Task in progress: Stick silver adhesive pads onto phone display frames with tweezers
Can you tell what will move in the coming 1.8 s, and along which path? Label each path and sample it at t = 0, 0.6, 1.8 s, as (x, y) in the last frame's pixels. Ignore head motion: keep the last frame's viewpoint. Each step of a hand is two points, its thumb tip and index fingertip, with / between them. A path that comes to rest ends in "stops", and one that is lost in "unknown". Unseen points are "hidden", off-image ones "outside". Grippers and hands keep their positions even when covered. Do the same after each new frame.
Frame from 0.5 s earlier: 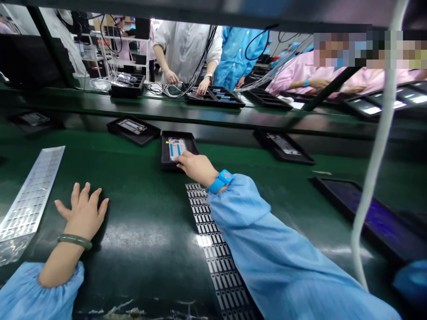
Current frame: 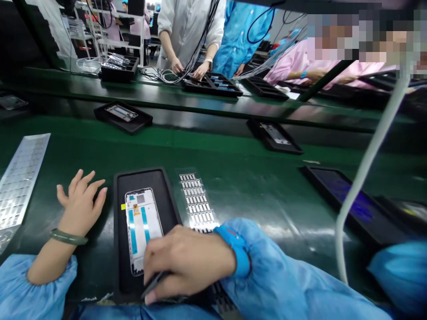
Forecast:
black tweezers: (153, 284) (213, 167) (207, 167)
left hand: (103, 189)/(104, 183) (186, 231)/(188, 208) (196, 230)/(195, 216)
right hand: (150, 283)/(148, 271) (202, 163)/(206, 166) (198, 163)/(202, 165)

